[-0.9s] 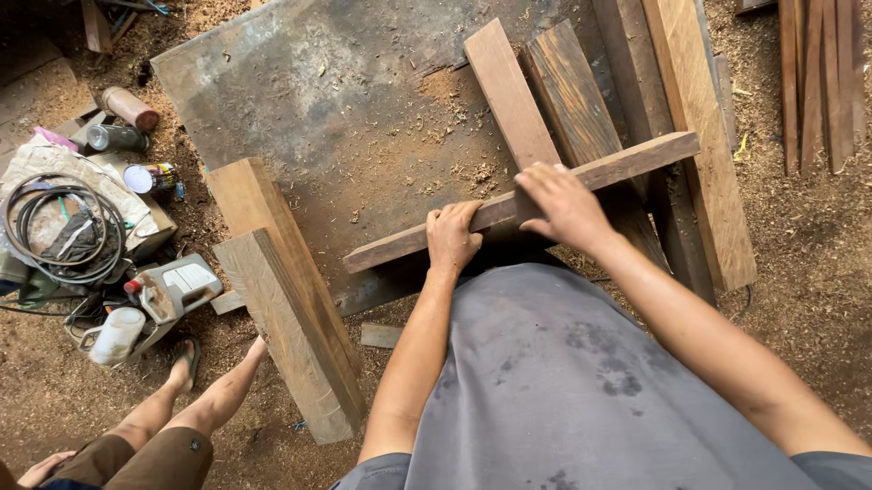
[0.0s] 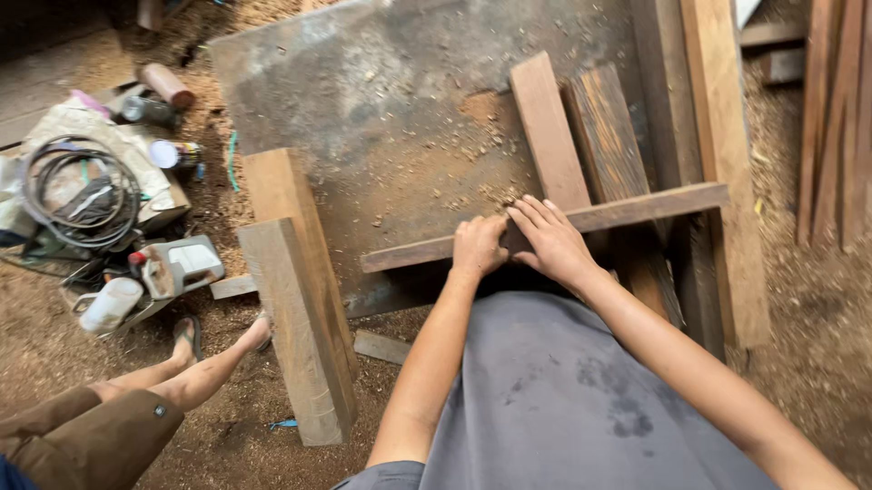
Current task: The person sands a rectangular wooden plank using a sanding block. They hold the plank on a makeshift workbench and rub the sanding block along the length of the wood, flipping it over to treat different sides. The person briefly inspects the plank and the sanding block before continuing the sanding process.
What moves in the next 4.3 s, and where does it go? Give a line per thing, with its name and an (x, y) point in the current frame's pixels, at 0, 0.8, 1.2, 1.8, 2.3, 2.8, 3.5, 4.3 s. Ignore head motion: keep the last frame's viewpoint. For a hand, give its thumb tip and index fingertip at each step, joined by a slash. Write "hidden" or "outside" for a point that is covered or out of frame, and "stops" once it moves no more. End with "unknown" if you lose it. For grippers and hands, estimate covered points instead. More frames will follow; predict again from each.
long dark wooden plank: (545, 227) (539, 217) (523, 205) (528, 211) (509, 248) (513, 248) (509, 247) (502, 251)
small dark sanding block: (515, 234) (510, 223) (534, 207) (546, 212) (550, 232) (567, 220) (553, 236) (516, 241)
left hand: (507, 245)/(511, 224) (501, 242)/(497, 210) (509, 242)/(485, 188) (521, 236)/(523, 184) (500, 275)/(505, 226) (500, 277)/(503, 226) (489, 281)/(495, 223) (483, 274)/(498, 220)
right hand: (518, 259)/(513, 209) (517, 246)/(517, 198) (534, 226)/(530, 185) (546, 227)/(547, 189) (547, 248)/(551, 244) (559, 230)/(564, 231) (552, 243)/(556, 245) (519, 266)/(522, 258)

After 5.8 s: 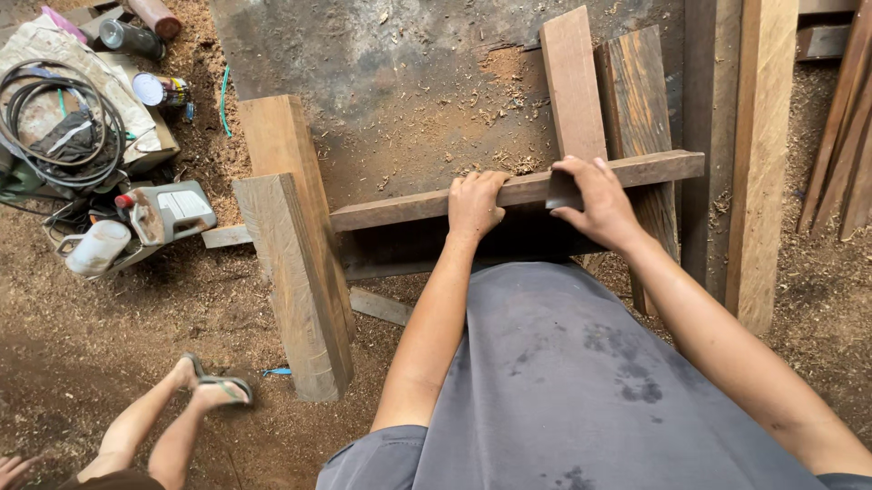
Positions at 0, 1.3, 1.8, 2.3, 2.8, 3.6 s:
long dark wooden plank: (518, 191) (517, 192) (519, 190) (527, 192) (536, 197) (534, 203)
small dark sanding block: (561, 191) (547, 191) (558, 188) (558, 191) (551, 200) (529, 215)
left hand: (495, 202)/(506, 176) (491, 206)/(510, 175) (494, 205)/(511, 174) (510, 210)/(524, 175) (486, 229)/(489, 175) (442, 226)/(449, 208)
right hand: (555, 210)/(556, 164) (552, 210)/(538, 169) (562, 207)/(549, 163) (559, 204)/(554, 178) (542, 204)/(541, 189) (519, 225)/(518, 198)

